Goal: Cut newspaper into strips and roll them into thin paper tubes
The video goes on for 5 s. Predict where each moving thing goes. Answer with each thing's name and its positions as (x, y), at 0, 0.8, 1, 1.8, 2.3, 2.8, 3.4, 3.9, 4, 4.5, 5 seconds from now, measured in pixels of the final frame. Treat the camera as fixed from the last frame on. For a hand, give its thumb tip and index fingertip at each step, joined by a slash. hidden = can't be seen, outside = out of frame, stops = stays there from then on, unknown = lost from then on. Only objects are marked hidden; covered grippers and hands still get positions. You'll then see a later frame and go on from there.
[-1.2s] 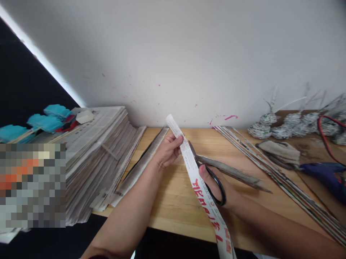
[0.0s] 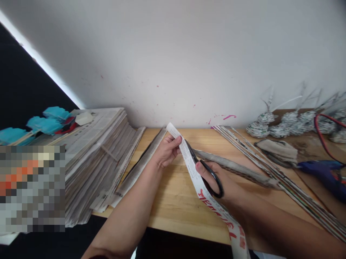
black-handled scissors: (201, 165) (202, 164) (202, 164) (202, 163) (205, 162) (203, 163) (200, 163) (205, 159) (205, 159) (205, 160) hidden
newspaper strip with red lettering: (201, 189) (201, 193) (202, 193) (198, 197) (204, 197) (200, 198) (200, 196) (198, 206) (200, 207) (200, 209) (203, 210)
newspaper strip with bold black characters: (232, 167) (234, 168) (234, 168) (239, 171) (241, 173) (241, 172) (239, 168) (241, 181) (241, 182) stops
left hand: (184, 138)/(181, 139) (181, 135)/(178, 136) (180, 135)/(178, 134) (188, 143)/(189, 131) (192, 144)/(191, 132) (190, 145)/(190, 131) (186, 138)/(183, 136) (193, 143)/(192, 141) stops

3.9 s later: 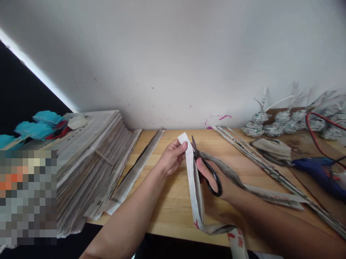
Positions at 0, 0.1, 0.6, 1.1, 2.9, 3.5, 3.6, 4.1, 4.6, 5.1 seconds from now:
black-handled scissors: (201, 160) (201, 161) (201, 161) hidden (193, 170) (195, 159) (197, 156) (205, 151) (206, 147) (202, 153)
newspaper strip with red lettering: (196, 209) (197, 210) (198, 212) (201, 212) (181, 184) (191, 174) (192, 177) (196, 171) (182, 150) (177, 153)
newspaper strip with bold black characters: (238, 181) (239, 182) (239, 181) (240, 183) (195, 152) stops
left hand: (190, 144)/(189, 143) (190, 144)/(189, 143) (190, 145)/(189, 143) (191, 146)/(189, 144) (156, 128)/(153, 131) (170, 133)/(173, 133) (177, 137)/(183, 139) (189, 156)/(196, 145) (172, 134)/(170, 137) (169, 134)/(169, 137)

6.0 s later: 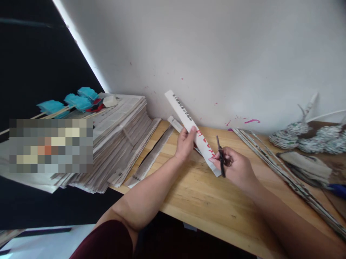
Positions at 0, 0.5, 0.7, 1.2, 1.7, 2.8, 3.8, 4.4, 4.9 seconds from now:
black-handled scissors: (221, 156) (224, 155) (221, 157) (223, 153) (226, 150) (205, 174) (207, 170) (213, 165) (211, 168)
newspaper strip with red lettering: (194, 132) (198, 130) (195, 135) (189, 135) (192, 135) (178, 130) (183, 130) stops
left hand: (197, 127)/(196, 131) (208, 134)/(205, 136) (193, 123)/(183, 115) (185, 126)/(182, 125) (213, 140)/(208, 146) (175, 119)/(180, 127) (181, 121)/(185, 128) (190, 126)/(191, 132) (187, 122)/(188, 128)
right hand: (210, 160)/(216, 159) (211, 158)/(217, 157) (211, 160)/(217, 159) (209, 160)/(215, 159) (212, 153)/(219, 156) (200, 180)/(206, 187) (208, 168)/(201, 185) (218, 161)/(203, 183) (205, 167)/(211, 185)

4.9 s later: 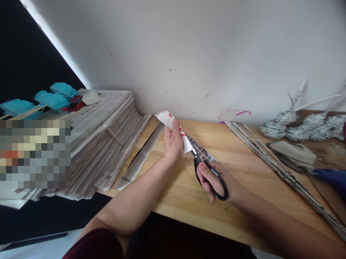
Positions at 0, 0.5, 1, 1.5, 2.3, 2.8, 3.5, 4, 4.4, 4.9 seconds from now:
newspaper strip with red lettering: (174, 125) (173, 132) (177, 133) (178, 133) (180, 134) (186, 137) (180, 139) (184, 143) (188, 146) (180, 139)
left hand: (175, 117)/(178, 123) (163, 110)/(170, 119) (169, 116)/(176, 124) (170, 118)/(175, 124) (175, 119)/(178, 123) (184, 124)/(186, 131) (169, 112)/(177, 117) (171, 118)/(180, 125) (176, 120)/(183, 129) (166, 112)/(175, 117)
right hand: (194, 164)/(202, 181) (190, 170)/(204, 179) (193, 166)/(196, 182) (197, 164)/(195, 183) (198, 166)/(199, 185) (202, 160)/(196, 179) (193, 164)/(203, 180) (195, 166)/(199, 186) (200, 163)/(203, 195) (191, 170)/(203, 182)

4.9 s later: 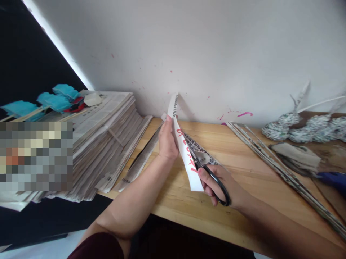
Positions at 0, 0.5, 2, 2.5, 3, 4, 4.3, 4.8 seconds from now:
newspaper strip with red lettering: (181, 141) (185, 147) (189, 147) (191, 157) (194, 165) (197, 175) (197, 175) (195, 184)
left hand: (167, 114)/(177, 119) (172, 120)/(177, 130) (179, 122)/(184, 133) (173, 121)/(180, 131) (178, 125)/(183, 135) (178, 123)/(183, 134) (174, 120)/(180, 130) (177, 122)/(181, 131)
right hand: (192, 173)/(205, 185) (194, 173)/(202, 188) (192, 171)/(202, 186) (193, 171)/(205, 184) (200, 167)/(206, 193) unknown

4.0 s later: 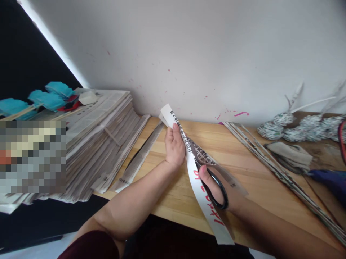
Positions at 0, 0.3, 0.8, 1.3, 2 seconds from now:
newspaper strip with red lettering: (194, 174) (194, 174) (192, 183) (189, 186) (189, 188)

